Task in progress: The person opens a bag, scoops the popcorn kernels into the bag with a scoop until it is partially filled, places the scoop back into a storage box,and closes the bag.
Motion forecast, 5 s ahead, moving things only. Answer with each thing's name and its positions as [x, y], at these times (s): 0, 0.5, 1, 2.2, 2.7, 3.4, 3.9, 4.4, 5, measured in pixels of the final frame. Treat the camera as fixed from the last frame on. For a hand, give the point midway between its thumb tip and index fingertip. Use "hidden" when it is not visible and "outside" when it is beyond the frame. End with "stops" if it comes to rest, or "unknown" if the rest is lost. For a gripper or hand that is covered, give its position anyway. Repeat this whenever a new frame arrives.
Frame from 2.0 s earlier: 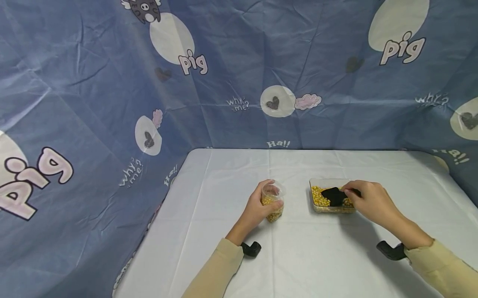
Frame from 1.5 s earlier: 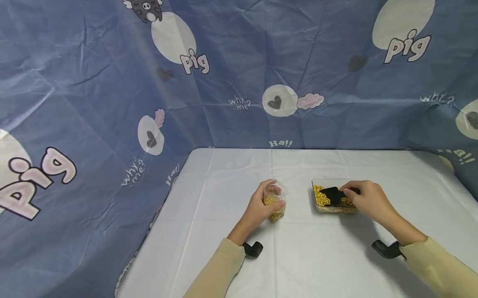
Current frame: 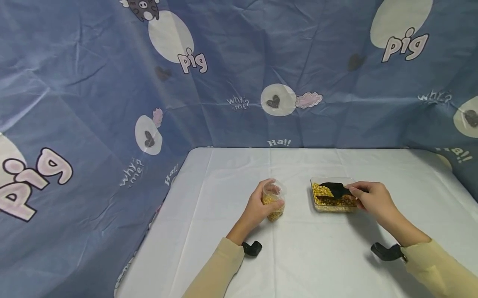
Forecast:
black plastic scoop: [337, 190] [341, 187] [343, 185] [333, 181] [321, 180] [307, 181] [300, 183] [293, 184] [287, 185]
right hand: [343, 187] [350, 186] [353, 185] [342, 180] [331, 179] [315, 178] [308, 179] [300, 179] [294, 179]

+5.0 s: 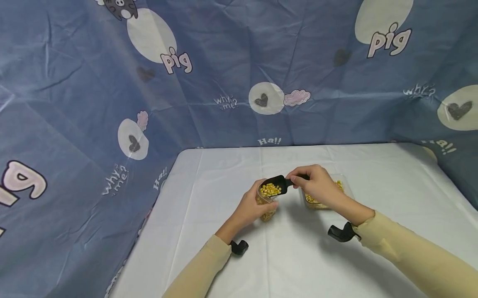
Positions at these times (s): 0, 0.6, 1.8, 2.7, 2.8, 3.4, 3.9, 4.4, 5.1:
black plastic scoop: [277, 185] [275, 186] [279, 191] [324, 179] [324, 181] [321, 189] [330, 194] [324, 193] [326, 198]
right hand: [284, 179] [281, 178] [285, 180] [326, 171] [328, 173] [326, 182] [339, 183] [332, 182] [339, 176]

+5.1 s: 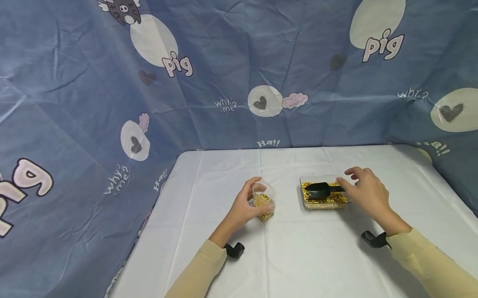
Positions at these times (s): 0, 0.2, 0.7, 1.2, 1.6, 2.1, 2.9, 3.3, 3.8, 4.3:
left hand: [261, 191] [255, 189] [242, 179] [248, 181] [250, 182] [253, 183] [258, 183] [259, 183] [250, 184] [248, 189]
right hand: [336, 176] [338, 174] [323, 175] [293, 187] [278, 197] [263, 209] [261, 211] [265, 207] [268, 201] [274, 192]

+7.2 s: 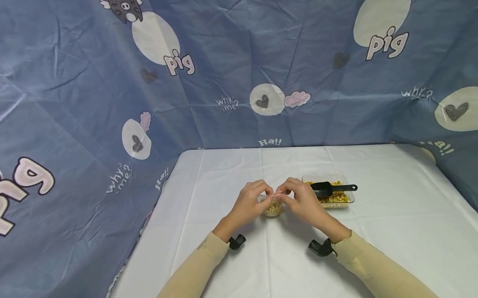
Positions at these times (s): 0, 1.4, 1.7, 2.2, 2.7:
small clear zip bag: [273, 205] [273, 205] [274, 203] [278, 195] [280, 195]
left hand: [268, 197] [252, 198] [253, 194] [256, 185] [259, 185]
right hand: [270, 196] [278, 192] [280, 190] [286, 182] [289, 180]

